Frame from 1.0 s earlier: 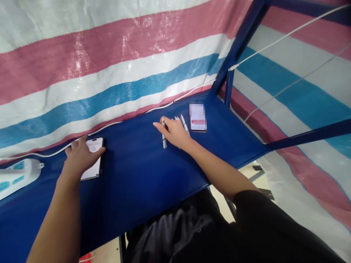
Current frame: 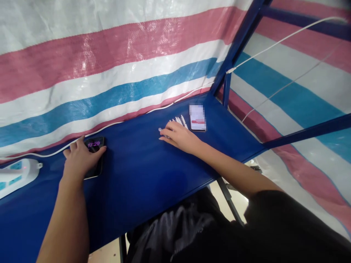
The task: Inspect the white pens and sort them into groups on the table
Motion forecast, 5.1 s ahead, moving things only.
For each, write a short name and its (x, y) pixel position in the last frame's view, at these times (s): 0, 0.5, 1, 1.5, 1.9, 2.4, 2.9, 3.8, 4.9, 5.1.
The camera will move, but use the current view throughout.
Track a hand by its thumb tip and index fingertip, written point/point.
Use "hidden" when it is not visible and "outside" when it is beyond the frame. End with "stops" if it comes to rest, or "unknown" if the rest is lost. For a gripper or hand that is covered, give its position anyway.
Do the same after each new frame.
white pen with grey grip: (167, 133) (169, 135) (172, 136) (172, 136) hidden hidden hidden hidden (159, 135) (159, 135)
white pen with grey grip: (184, 123) (184, 123) (184, 123) (186, 128) (165, 119) (157, 130) (185, 95) (174, 116) (169, 140) (167, 146)
white pen with grey grip: hidden (182, 128) (182, 128) (182, 128) (182, 128) (182, 128) (179, 129) (172, 130) stops
white pen with grey grip: hidden (174, 135) (174, 135) (174, 135) hidden hidden hidden (164, 133) stops
white pen with grey grip: hidden (178, 133) (178, 133) (178, 133) hidden hidden hidden (167, 132) stops
white pen with grey grip: hidden (180, 131) (180, 131) (180, 131) hidden hidden hidden (169, 131) stops
left hand: (106, 144)/(80, 137) (168, 139)/(164, 131) (177, 134)/(175, 128) (175, 134)/(176, 131) (156, 116)/(160, 114) (153, 126)/(149, 133) (192, 132)/(186, 118) (174, 127)/(162, 112) (160, 145)/(157, 146) (158, 147)/(153, 153)
right hand: (159, 138)/(160, 137) (189, 140)/(195, 140) (182, 135)/(190, 142) (189, 137)/(191, 141) (175, 136)/(179, 136) (165, 130)/(182, 138) (197, 89)/(201, 110) (181, 111)/(196, 122) (172, 135)/(189, 141) (170, 143)/(185, 146)

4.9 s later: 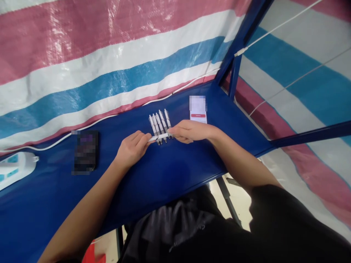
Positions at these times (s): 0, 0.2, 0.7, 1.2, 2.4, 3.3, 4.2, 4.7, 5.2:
white pen with grey grip: (162, 136) (160, 142) (156, 130) (156, 126) (155, 127) (150, 124) (155, 126) (153, 128) (152, 127)
left hand: (153, 141)/(150, 142) (151, 143)/(147, 148) (143, 134)/(143, 139) (143, 132)/(143, 137) (149, 134)/(147, 133) (145, 130)/(145, 131) (147, 134)/(149, 133) (146, 133)/(147, 131) (146, 132)/(146, 130)
right hand: (164, 131)/(185, 138) (163, 140)/(181, 143) (163, 127)/(170, 130) (163, 122)/(168, 124) (160, 123)/(166, 122) (174, 100)/(178, 94) (161, 122)/(163, 118) (170, 106)/(179, 111) (188, 113)/(201, 100)

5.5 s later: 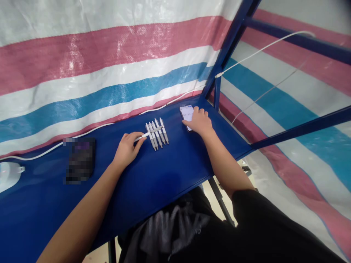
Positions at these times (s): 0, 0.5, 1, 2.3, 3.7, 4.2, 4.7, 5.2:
white pen with grey grip: (149, 133) (152, 136) (154, 135) (164, 148) (172, 125) (172, 128) (173, 127) (173, 125)
left hand: (143, 138)/(144, 137) (145, 139)/(146, 138) (145, 139)/(146, 138) (161, 148)/(155, 132) (145, 135)/(145, 133) (146, 137)/(147, 134) stops
right hand: (184, 122)/(195, 111) (158, 130)/(165, 137) (157, 135)/(164, 136) (164, 154)/(150, 138) (169, 125)/(166, 108) (169, 127)/(166, 111) (169, 126)/(167, 111) (169, 124)/(168, 109)

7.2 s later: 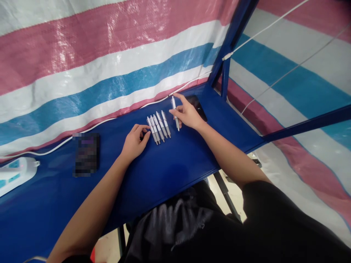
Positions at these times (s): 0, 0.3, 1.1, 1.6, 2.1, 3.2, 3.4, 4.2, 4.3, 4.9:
white pen with grey grip: (166, 124) (166, 124) (166, 124) (166, 124) (166, 124) (166, 124) (166, 124) (168, 121) (167, 121) (146, 132)
left hand: (149, 133)/(150, 129) (148, 133)/(150, 129) (149, 133)/(150, 129) (149, 132)/(151, 129) (149, 132)/(151, 129) (149, 133)/(150, 129) (149, 133)/(150, 129) (149, 132)/(151, 129) (149, 132)/(150, 129) (138, 126)/(142, 124)
right hand: (171, 112)/(171, 94) (174, 116)/(172, 96) (171, 117)/(169, 104) (171, 117)/(171, 96) (171, 115)/(171, 95) (171, 118)/(169, 106) (172, 117)/(167, 103) (167, 128)/(172, 128) (169, 127)/(172, 130) (154, 134)/(156, 143)

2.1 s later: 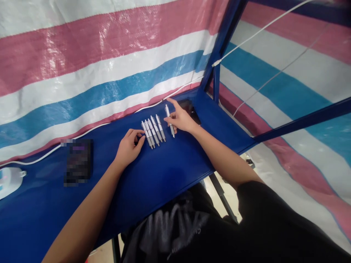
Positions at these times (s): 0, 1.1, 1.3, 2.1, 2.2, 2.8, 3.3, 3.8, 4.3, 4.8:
white pen with grey grip: (161, 129) (161, 129) (161, 129) (162, 125) (161, 125) (140, 138) (140, 132) (139, 131) (140, 130) (143, 127)
left hand: (144, 137)/(145, 133) (144, 137)/(145, 134) (144, 137)/(145, 134) (144, 137)/(145, 134) (144, 137)/(145, 134) (132, 132)/(136, 130) (133, 126)/(137, 125) (130, 124)/(134, 129) (129, 126)/(133, 130) (134, 129)/(135, 130)
right hand: (165, 120)/(165, 100) (165, 123)/(163, 111) (166, 121)/(162, 108) (162, 133)/(166, 132) (163, 131)/(167, 134) (148, 139)/(151, 148) (149, 136)/(158, 144) (152, 131)/(156, 136) (154, 129)/(160, 132) (155, 121)/(161, 119)

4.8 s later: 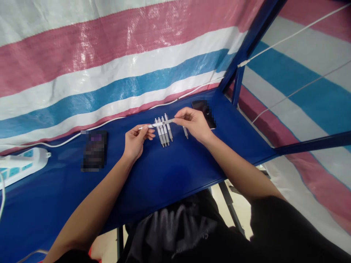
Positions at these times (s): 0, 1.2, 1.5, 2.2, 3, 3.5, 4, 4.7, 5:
white pen with grey grip: (157, 124) (161, 128) (161, 130) (159, 130) (174, 130) (178, 118) stops
left hand: (149, 125)/(149, 126) (153, 128)/(153, 131) (153, 128)/(153, 131) (152, 126)/(151, 130) (174, 119)/(169, 128) (161, 122)/(161, 126) (160, 123)/(160, 126) (166, 119)/(165, 117) (170, 115)/(172, 111)
right hand: (171, 120)/(177, 118) (174, 115)/(173, 117) (171, 120)/(178, 131) (167, 133)/(170, 131) (172, 130)/(166, 114) (174, 114)/(171, 100) (176, 116)/(173, 102) (178, 116)/(173, 106) (180, 117)/(174, 103)

